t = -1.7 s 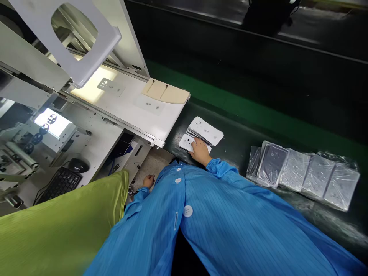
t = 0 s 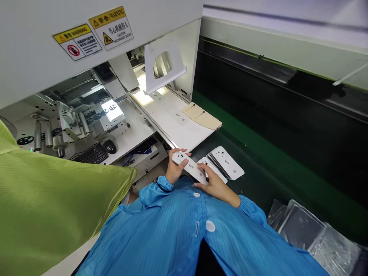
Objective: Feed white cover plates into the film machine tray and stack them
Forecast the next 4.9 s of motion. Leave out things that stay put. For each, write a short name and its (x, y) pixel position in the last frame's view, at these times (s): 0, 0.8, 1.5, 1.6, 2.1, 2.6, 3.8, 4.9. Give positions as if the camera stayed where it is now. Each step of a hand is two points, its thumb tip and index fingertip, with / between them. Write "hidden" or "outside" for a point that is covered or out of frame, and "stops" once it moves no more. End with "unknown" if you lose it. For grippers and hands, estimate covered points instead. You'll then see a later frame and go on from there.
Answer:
small stack of white cover plates: (190, 166) (184, 163) (180, 166) (180, 166) (175, 165) (168, 168) stops
white cover plate: hidden hidden (182, 159) (182, 159) (196, 146) (194, 131) (194, 129) (190, 126)
left hand: (188, 161)/(181, 152) (188, 161)/(192, 155) (185, 160)/(186, 155) (185, 160)/(186, 156) (175, 158)/(180, 157) (169, 160)/(172, 159) stops
right hand: (194, 183)/(196, 167) (196, 167)/(199, 162) (191, 175)/(192, 159) (191, 175)/(192, 159) (199, 157)/(201, 146) (196, 142)/(198, 133) (186, 146)/(189, 138) (183, 143)/(188, 134)

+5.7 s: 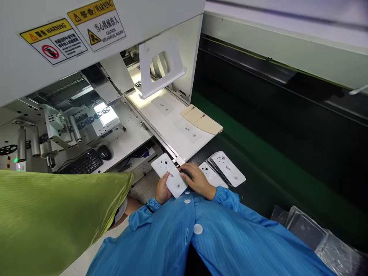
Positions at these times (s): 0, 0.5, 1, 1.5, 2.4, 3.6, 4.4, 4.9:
small stack of white cover plates: (170, 176) (173, 175) (171, 173) (171, 172) (173, 172) (175, 180) stops
white cover plate: hidden hidden hidden hidden (183, 167) (187, 173) (189, 174) (193, 174)
left hand: (170, 171)/(176, 168) (173, 170)/(177, 164) (172, 167)/(175, 163) (172, 167)/(175, 162) (180, 168)/(178, 162) (184, 178)/(184, 172) (184, 177)/(184, 171) (184, 178)/(182, 169)
right hand: (182, 173)/(179, 167) (184, 149)/(186, 138) (182, 146)/(184, 136) (182, 146)/(184, 137) (187, 177)/(188, 167) (190, 189)/(192, 173) (192, 190)/(193, 173) (196, 187)/(197, 172)

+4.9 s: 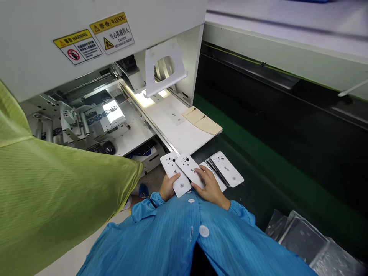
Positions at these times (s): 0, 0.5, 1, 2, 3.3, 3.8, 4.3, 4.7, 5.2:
white cover plate: (191, 170) (198, 166) (200, 139) (194, 135) (191, 131) (189, 128) (188, 127) (186, 124) (188, 121)
right hand: (193, 183)/(195, 169) (196, 177)/(198, 165) (199, 148)/(201, 139) (193, 142)/(196, 136) (192, 139)/(196, 135) (191, 138)/(195, 134) (191, 138)/(194, 133) (189, 137)/(193, 132) (190, 159)/(188, 157)

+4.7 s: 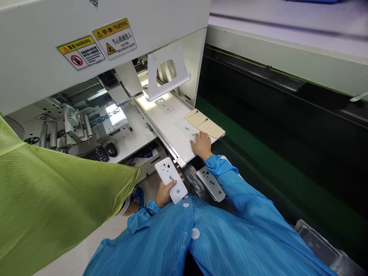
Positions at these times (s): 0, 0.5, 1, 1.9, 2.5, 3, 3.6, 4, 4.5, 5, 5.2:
small stack of white cover plates: (171, 180) (175, 178) (177, 175) (176, 178) stops
white cover plate: (187, 129) (181, 119) stops
white cover plate: hidden hidden hidden (188, 174) (189, 171) (190, 169) (203, 148) (202, 145) (200, 144) (199, 140) (199, 140)
right hand: (191, 140)/(195, 135) (192, 163)/(190, 161) (190, 179)/(190, 177) (190, 187)/(193, 176) (189, 187)/(193, 172) (191, 183)/(195, 171) (204, 159)/(209, 150) (202, 156)/(206, 148) (201, 153)/(205, 146) (199, 150)/(203, 143) (199, 150)/(203, 143)

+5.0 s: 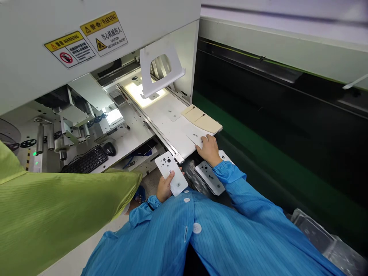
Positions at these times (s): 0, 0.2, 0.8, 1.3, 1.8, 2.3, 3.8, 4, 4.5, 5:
small stack of white cover plates: (171, 173) (171, 173) (172, 173) (172, 172) (172, 173) (175, 173) (179, 173) stops
white cover plate: (196, 136) (196, 135) (197, 134) (194, 130) (182, 123) stops
right hand: (197, 146)/(201, 138) (197, 145)/(200, 138) (190, 150)/(192, 141) (188, 148)/(192, 139) (189, 152)/(190, 145) (190, 174)/(189, 177) (189, 180)/(192, 184) (189, 180)/(193, 184) (190, 178)/(193, 183) (192, 177)/(196, 183)

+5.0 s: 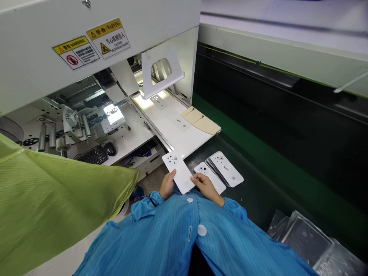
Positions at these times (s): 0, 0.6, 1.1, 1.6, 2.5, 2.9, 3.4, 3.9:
small stack of white cover plates: (179, 172) (181, 170) (181, 170) (198, 152) (198, 142) (198, 142) (197, 141) (194, 138)
left hand: (177, 168)/(180, 169) (182, 171)/(185, 178) (184, 172)/(187, 178) stops
right hand: (190, 177)/(194, 183) (187, 186)/(191, 175) (187, 187)/(190, 176) (199, 164)/(203, 157) (197, 157)/(194, 148) (201, 158)/(197, 149) (200, 157)/(196, 148) (191, 157)/(193, 147)

